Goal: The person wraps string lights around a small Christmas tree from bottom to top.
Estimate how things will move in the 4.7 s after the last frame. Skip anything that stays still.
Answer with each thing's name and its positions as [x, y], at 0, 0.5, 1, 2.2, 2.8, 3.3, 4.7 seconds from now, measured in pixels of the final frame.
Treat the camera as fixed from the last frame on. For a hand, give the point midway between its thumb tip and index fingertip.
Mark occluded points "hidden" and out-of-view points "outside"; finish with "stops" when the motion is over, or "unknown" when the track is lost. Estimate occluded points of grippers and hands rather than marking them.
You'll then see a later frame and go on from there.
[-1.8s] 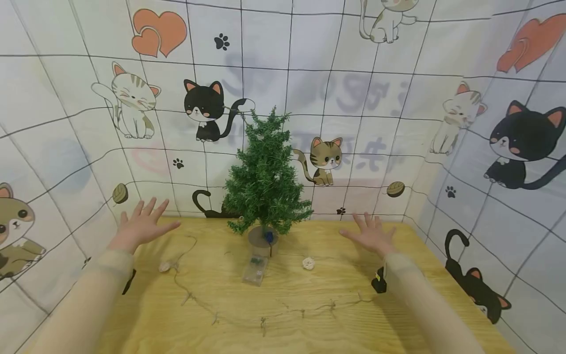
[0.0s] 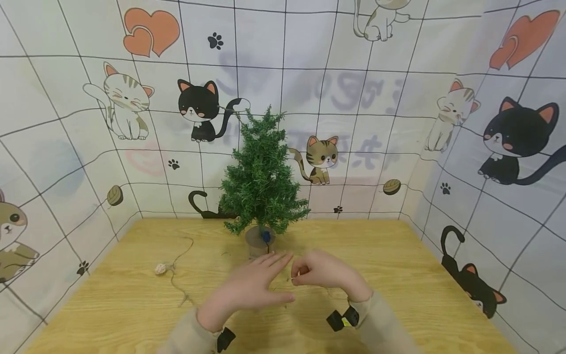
twine string lights with clips and white balls: [292, 277] [274, 262] [255, 258] [252, 253] [244, 249] [227, 244] [246, 297]
left hand: [297, 274] [280, 263] [248, 253] [242, 256] [219, 250] [186, 243] [258, 263]
right hand: [296, 283] [284, 266] [278, 267] [276, 256] [280, 254] [292, 251] [264, 265]

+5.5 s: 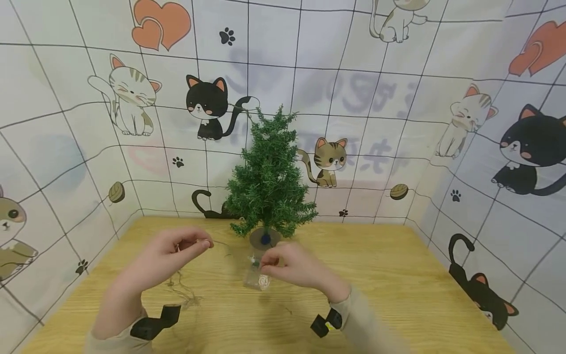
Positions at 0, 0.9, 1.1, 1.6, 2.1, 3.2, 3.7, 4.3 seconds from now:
twine string lights with clips and white balls: [217, 248] [234, 216] [237, 220] [245, 229] [228, 212] [198, 207] [202, 184] [215, 132]
left hand: [214, 247] [221, 228] [228, 232] [231, 242] [202, 220] [144, 192] [146, 170] [151, 102]
right hand: [265, 271] [289, 205] [300, 203] [319, 208] [321, 206] [325, 233] [326, 213] [326, 205]

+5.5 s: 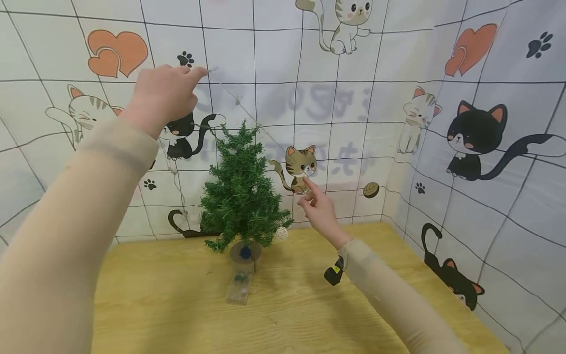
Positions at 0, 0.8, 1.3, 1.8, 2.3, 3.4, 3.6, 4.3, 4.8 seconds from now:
twine string lights with clips and white balls: [235, 97] [244, 114] [211, 134] [200, 152] [184, 176] [151, 196] [151, 195] [149, 200] [157, 195]
left hand: [199, 79] [220, 99] [198, 121] [189, 152] [172, 175] unknown
right hand: [305, 187] [309, 194] [303, 201] [300, 195] [291, 199] [280, 204] [281, 203] [286, 195] [268, 194]

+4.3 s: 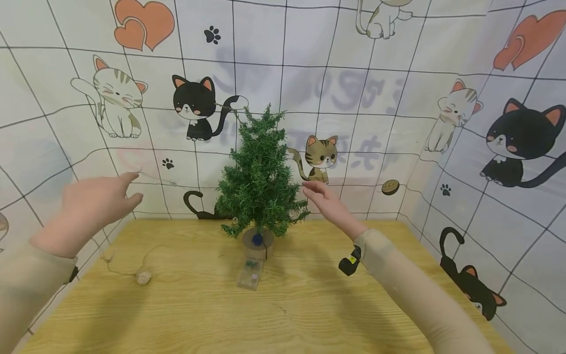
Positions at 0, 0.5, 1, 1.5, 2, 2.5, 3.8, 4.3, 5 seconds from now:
twine string lights with clips and white balls: [168, 181] [177, 177] [213, 191] [221, 205] [224, 187] [212, 169] [232, 199] [230, 210] [223, 212]
left hand: [142, 184] [166, 188] [213, 210] [217, 216] [224, 191] [189, 177] [195, 205] [199, 217] [183, 212]
right hand: [306, 186] [288, 184] [260, 184] [222, 216] [218, 190] [235, 170] [264, 202] [264, 215] [256, 218]

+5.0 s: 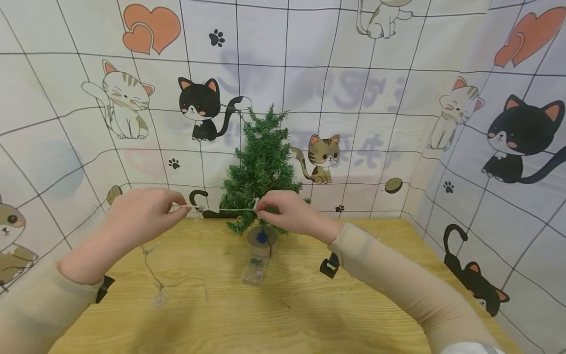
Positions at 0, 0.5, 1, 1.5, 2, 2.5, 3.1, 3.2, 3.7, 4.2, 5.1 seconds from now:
twine string lights with clips and white balls: [228, 209] [233, 202] [237, 189] [240, 186] [246, 191] [251, 199] [254, 186] [258, 186] [268, 169] [274, 166] [264, 185]
left hand: [190, 209] [191, 208] [192, 204] [188, 199] [196, 197] [205, 195] [229, 167] [234, 164] [259, 149] [265, 140] [274, 177]
right hand: [260, 215] [273, 205] [282, 185] [285, 186] [293, 190] [293, 207] [298, 193] [297, 186] [271, 147] [278, 138] [271, 141]

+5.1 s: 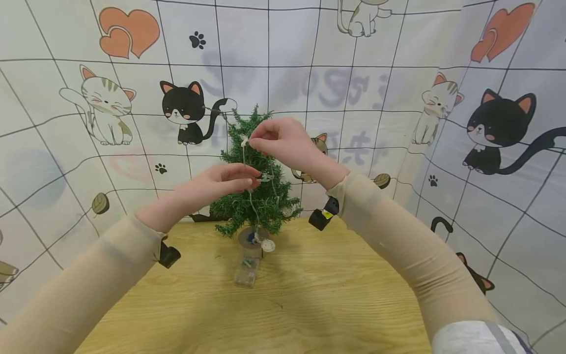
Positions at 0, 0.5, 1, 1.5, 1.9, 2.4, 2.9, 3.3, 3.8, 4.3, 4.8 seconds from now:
twine string lights with clips and white balls: [249, 187] [258, 183] [253, 170] [249, 143] [256, 132] [261, 112] [263, 104] [265, 98] [265, 104] [256, 152] [255, 166]
left hand: [259, 178] [267, 223] [214, 198] [171, 149] [173, 113] [190, 89] [196, 82] [198, 79] [203, 87] [196, 126] [189, 158]
right hand: [254, 143] [268, 136] [299, 136] [308, 143] [303, 151] [299, 144] [298, 138] [302, 133] [303, 130] [299, 144] [290, 159]

